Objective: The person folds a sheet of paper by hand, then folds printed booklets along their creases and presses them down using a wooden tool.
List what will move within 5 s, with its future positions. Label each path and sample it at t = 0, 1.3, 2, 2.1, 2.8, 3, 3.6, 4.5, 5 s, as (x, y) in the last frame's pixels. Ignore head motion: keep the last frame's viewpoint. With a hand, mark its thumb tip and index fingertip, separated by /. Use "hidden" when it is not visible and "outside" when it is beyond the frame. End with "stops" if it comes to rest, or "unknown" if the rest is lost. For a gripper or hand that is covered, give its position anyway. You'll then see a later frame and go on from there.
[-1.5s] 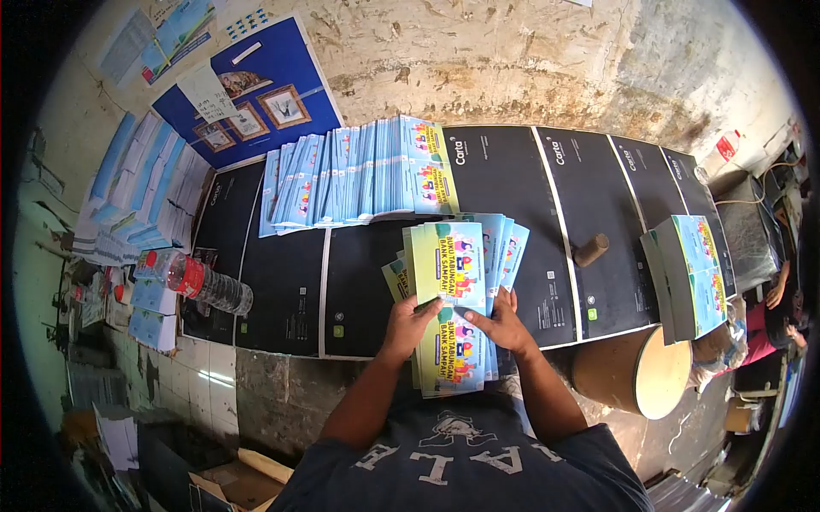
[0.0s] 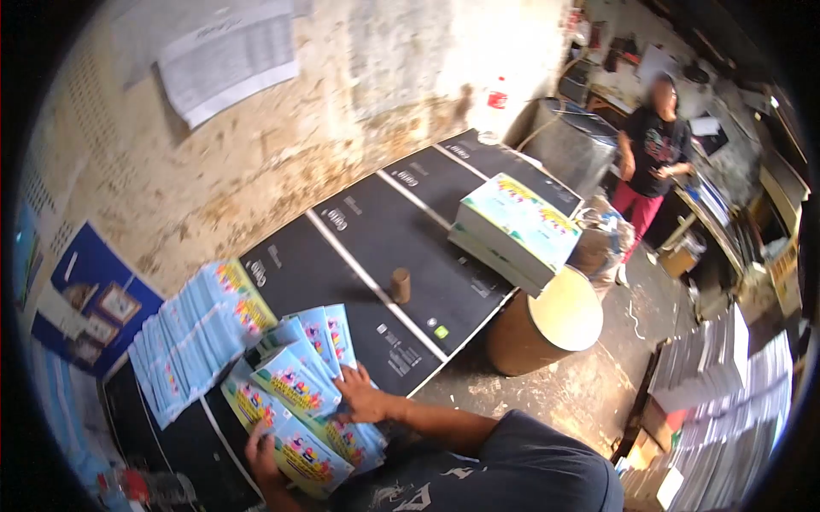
left hand: (268, 439)/(262, 423) (264, 433)/(249, 417) (263, 440)/(244, 418) (266, 438)/(247, 415) (269, 438)/(248, 416) (270, 439)/(249, 417) (272, 439)/(251, 417) (283, 430)/(260, 411) (291, 418)/(274, 406)
right hand: (339, 418)/(333, 376) (323, 415)/(324, 396) (335, 416)/(314, 400) (335, 415)/(315, 400) (336, 416)/(315, 400) (335, 416)/(315, 400) (335, 416)/(316, 400) (326, 411)/(317, 398) (322, 412)/(322, 395)

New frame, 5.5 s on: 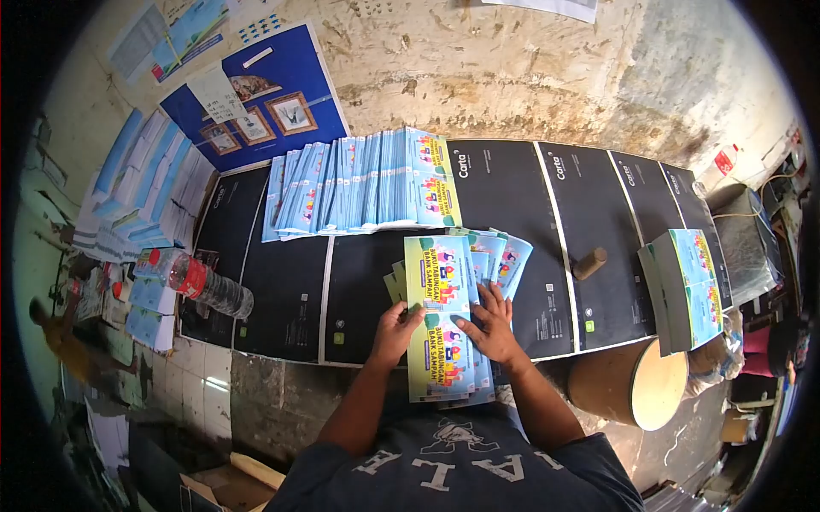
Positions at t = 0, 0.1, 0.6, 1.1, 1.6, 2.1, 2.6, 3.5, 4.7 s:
left hand: (422, 310)/(425, 308) (419, 309)/(422, 307) (410, 306)/(418, 303) (385, 308)/(390, 298) (387, 307)/(391, 297) (361, 306)/(362, 293) (418, 320)/(404, 296) (410, 318)/(403, 297) (420, 323)/(412, 299)
right hand: (457, 325)/(467, 310) (457, 326)/(466, 309) (458, 326)/(465, 309) (459, 325)/(467, 309) (459, 323)/(468, 308) (455, 329)/(467, 308) (502, 281)/(534, 262) (543, 206)/(558, 196) (453, 325)/(472, 293)

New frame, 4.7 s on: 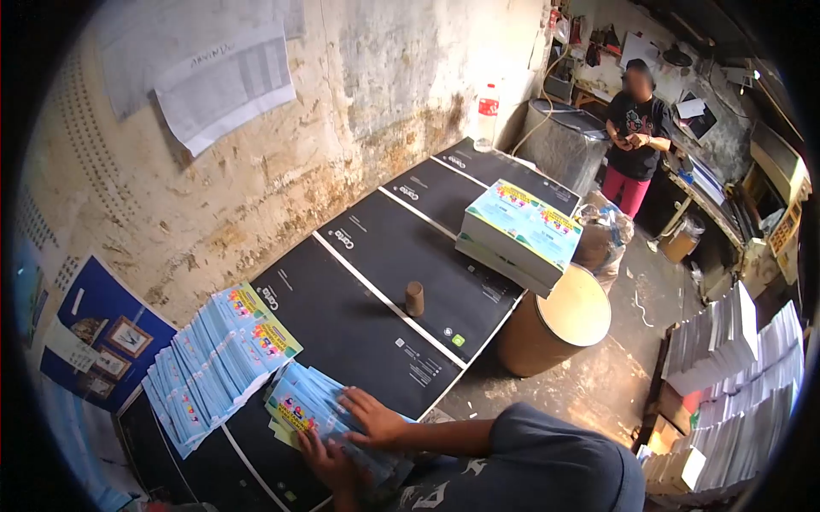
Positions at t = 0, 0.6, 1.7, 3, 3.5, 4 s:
bundle of folded blue and yellow booklets: (331, 422) (317, 437) (327, 431) (342, 422) (339, 423) (323, 433)
left hand: (328, 445)/(308, 433) (312, 458)/(294, 445) (332, 447)/(306, 421) (336, 443)/(317, 442) (324, 453)/(305, 442) (287, 470)/(276, 460)
right hand: (346, 432)/(341, 398) (326, 468)/(336, 428) (365, 427)/(325, 401) (379, 400)/(374, 387) (380, 393)/(374, 383) (378, 392)/(372, 383)

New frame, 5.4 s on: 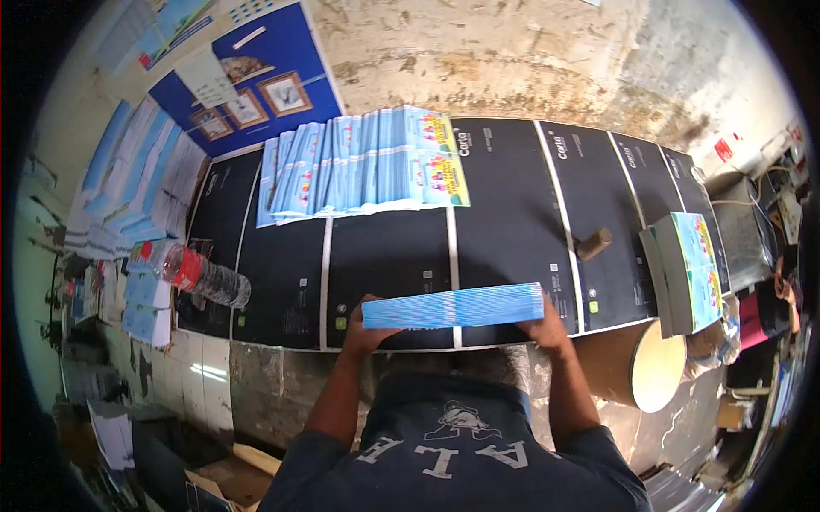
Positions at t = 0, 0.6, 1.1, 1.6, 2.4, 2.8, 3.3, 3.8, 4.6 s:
bundle of folded blue and yellow booklets: (452, 308) (459, 309) (453, 298) (460, 261) (456, 290) (452, 293) (464, 263) (469, 258) (468, 281)
left hand: (403, 323)/(391, 304) (395, 321)/(391, 309) (400, 309)/(394, 301) (453, 281)/(445, 271) (457, 283)/(449, 276) (458, 284)/(449, 281) (469, 259)/(464, 254) (465, 258)/(462, 255) (483, 289)/(483, 257)
right hand: (520, 316)/(525, 290) (399, 333)/(387, 286) (483, 312)/(480, 288) (469, 295)/(474, 287) (438, 250)/(451, 207) (453, 203)/(475, 172) (458, 254)/(475, 216) (449, 305)/(472, 268) (496, 294)/(499, 277)

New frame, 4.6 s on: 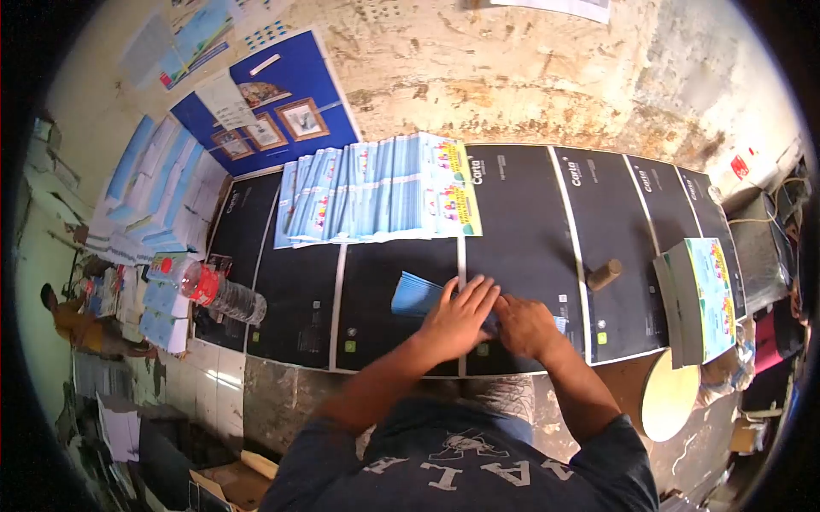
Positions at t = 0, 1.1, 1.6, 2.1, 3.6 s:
bundle of folded blue and yellow booklets: (474, 311) (458, 188) (458, 188) (458, 188) hidden
left hand: (485, 322)/(486, 291) (407, 213)/(390, 190) (354, 295)/(338, 281) (344, 339)/(321, 326) unknown
right hand: (500, 326)/(503, 309) (693, 311)/(712, 302) (699, 307)/(712, 300) (665, 292)/(688, 275) unknown

